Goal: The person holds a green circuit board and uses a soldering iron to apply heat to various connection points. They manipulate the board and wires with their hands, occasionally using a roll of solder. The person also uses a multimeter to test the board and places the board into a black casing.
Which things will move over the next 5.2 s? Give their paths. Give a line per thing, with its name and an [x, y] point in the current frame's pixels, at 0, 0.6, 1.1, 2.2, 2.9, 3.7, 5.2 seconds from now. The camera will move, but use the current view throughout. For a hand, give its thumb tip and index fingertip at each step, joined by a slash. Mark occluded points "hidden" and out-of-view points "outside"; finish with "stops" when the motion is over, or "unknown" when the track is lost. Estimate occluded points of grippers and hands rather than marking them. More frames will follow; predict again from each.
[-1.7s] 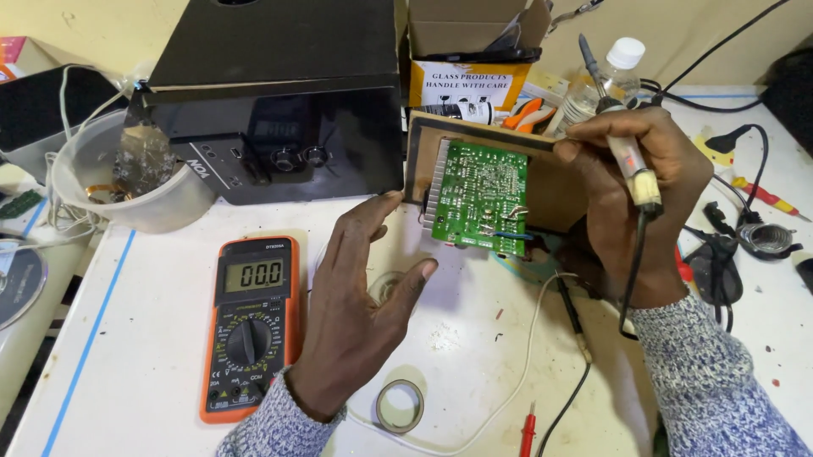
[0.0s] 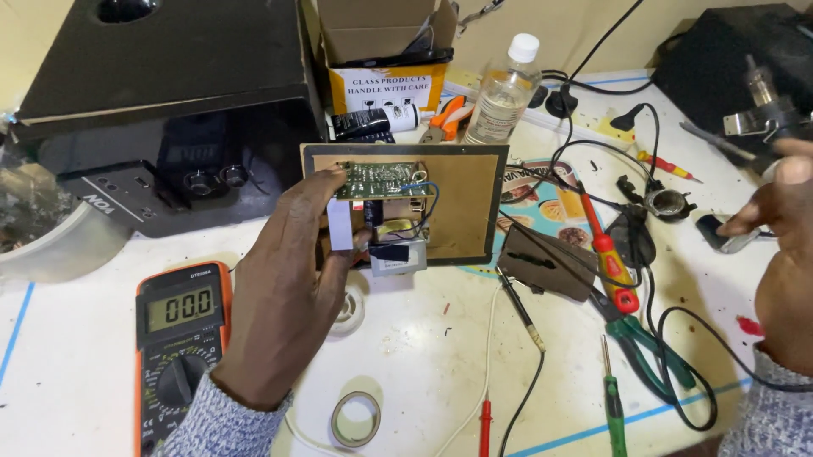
green circuit board mounted on a brown panel: [396, 203] [398, 205] [383, 206] [379, 205] [372, 209] [368, 235] [381, 234]
soldering iron: [762, 165] [588, 177] [480, 210] [480, 233] [491, 217] [559, 274] [545, 307]
left hand: [352, 245]/[342, 177] [335, 246]/[334, 238] [380, 274]/[361, 234] [375, 255]/[339, 188] [383, 271]/[325, 189] [384, 314]/[331, 225] [395, 311]/[340, 204]
right hand: [775, 193]/[759, 196] [547, 186]/[553, 158] [438, 252]/[450, 208] [437, 269]/[443, 227] [491, 247]/[498, 187] [581, 259]/[563, 246] [561, 315]/[548, 285]

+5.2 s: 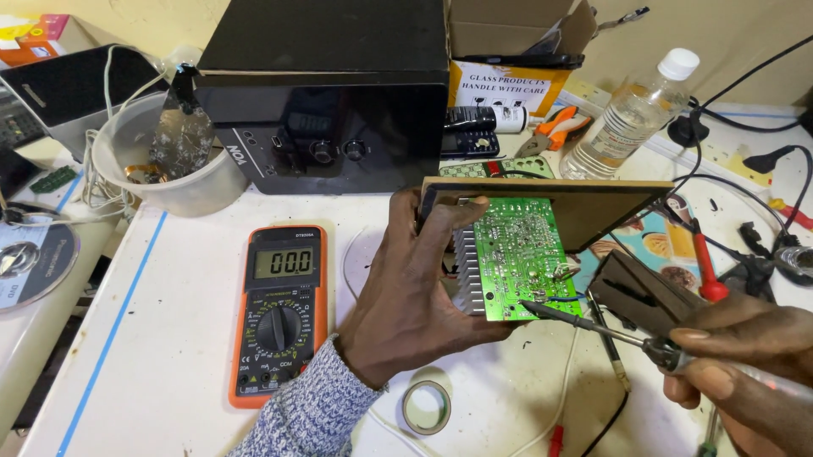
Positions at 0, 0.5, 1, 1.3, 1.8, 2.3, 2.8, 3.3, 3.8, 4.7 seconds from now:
green circuit board mounted on a brown panel: [523, 244] [526, 245] [524, 246] [524, 244] [522, 210] [520, 215] [522, 206] [513, 196] stops
soldering iron: [680, 359] [677, 353] [674, 352] [664, 331] [658, 241] [662, 237] [656, 225] [644, 212] stops
left hand: [517, 325]/[484, 204] [516, 322]/[486, 201] [514, 323]/[485, 203] [519, 319]/[482, 197] [514, 254]/[425, 203] [491, 256]/[467, 217] [496, 245]/[458, 202] [482, 249]/[433, 250] [459, 254]/[451, 232] [457, 247]/[447, 231]
right hand: [700, 373]/[687, 335] [701, 366]/[688, 331] [695, 367]/[679, 329] [688, 334]/[678, 319] [666, 235]/[664, 236] [679, 224]/[664, 222] [664, 208]/[659, 214] [660, 197]/[645, 196] [665, 198]/[657, 201] [662, 193]/[657, 201]

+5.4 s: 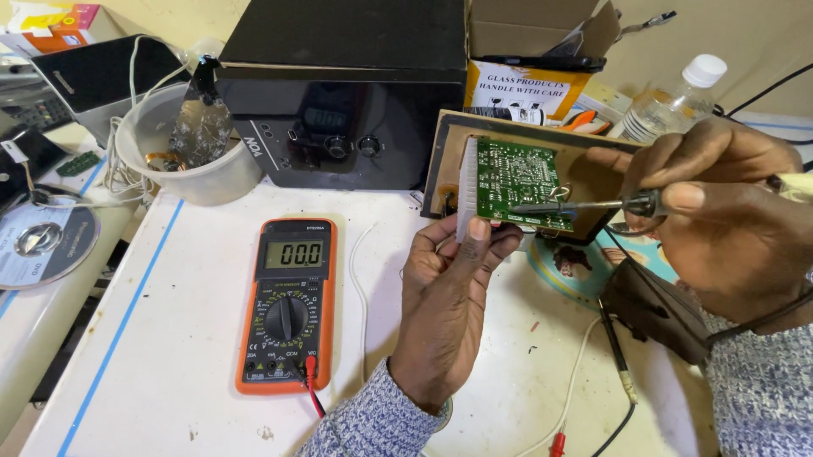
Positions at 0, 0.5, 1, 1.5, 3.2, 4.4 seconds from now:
green circuit board mounted on a brown panel: [526, 180] [525, 180] [525, 180] [524, 180] [538, 173] [575, 215]
soldering iron: [658, 203] [662, 204] [659, 198] [660, 196] outside hidden
left hand: [477, 228]/[469, 215] [472, 228]/[471, 218] [477, 227]/[468, 218] [481, 228]/[469, 217] [481, 216]/[464, 201] [530, 263]/[500, 236]
right hand: [677, 190]/[679, 189] [680, 194]/[679, 192] [678, 186]/[681, 182] [678, 185]/[680, 181] outside [650, 196]/[730, 156]

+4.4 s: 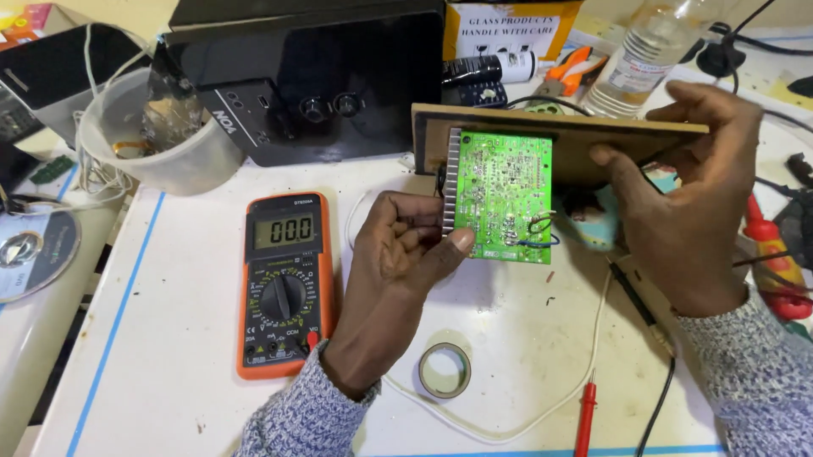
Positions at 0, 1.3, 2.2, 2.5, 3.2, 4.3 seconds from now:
green circuit board mounted on a brown panel: [518, 180] [533, 189] [529, 171] [527, 175] [522, 182] [521, 185]
left hand: [469, 239]/[442, 213] [482, 270]/[444, 171] [481, 193]/[465, 152] [478, 198]/[464, 155] [507, 226]/[463, 149] [515, 219]/[461, 147]
right hand: [602, 149]/[677, 93] [598, 145]/[620, 119] [627, 115]/[654, 114] [632, 119]/[651, 114] [641, 123]/[646, 122] [643, 124]/[646, 128]

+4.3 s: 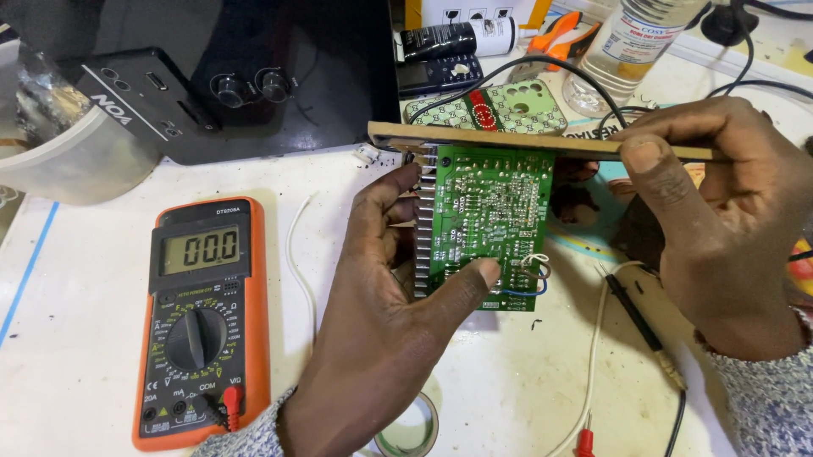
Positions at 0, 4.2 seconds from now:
green circuit board mounted on a brown panel: [495, 211] [494, 238]
left hand: [486, 262]/[424, 166] [424, 244]/[452, 225]
right hand: [637, 139]/[639, 141] [616, 419]/[560, 415]

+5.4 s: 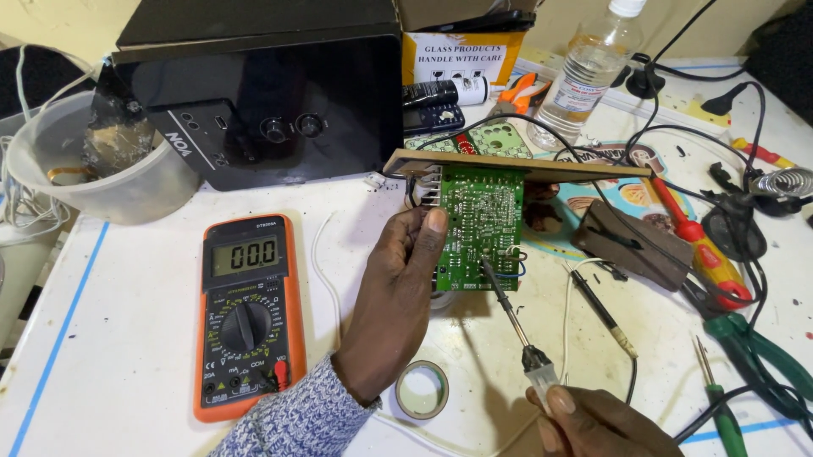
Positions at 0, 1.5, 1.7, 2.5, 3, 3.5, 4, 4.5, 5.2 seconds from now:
soldering iron: [539, 366] [549, 366] [548, 364] [734, 359] outside [794, 191] [803, 192] outside outside
left hand: [437, 216]/[453, 209] [439, 215]/[452, 206] [439, 215]/[451, 206] [440, 215]/[448, 206] [435, 224]/[447, 219] [439, 224]/[448, 212] [438, 223]/[451, 223] [441, 222]/[451, 217] [505, 287]/[440, 205]
right hand: [545, 414]/[541, 378] [562, 388]/[554, 375] [558, 382]/[550, 374] [812, 382]/[763, 357] outside [770, 178]/[772, 184] unknown

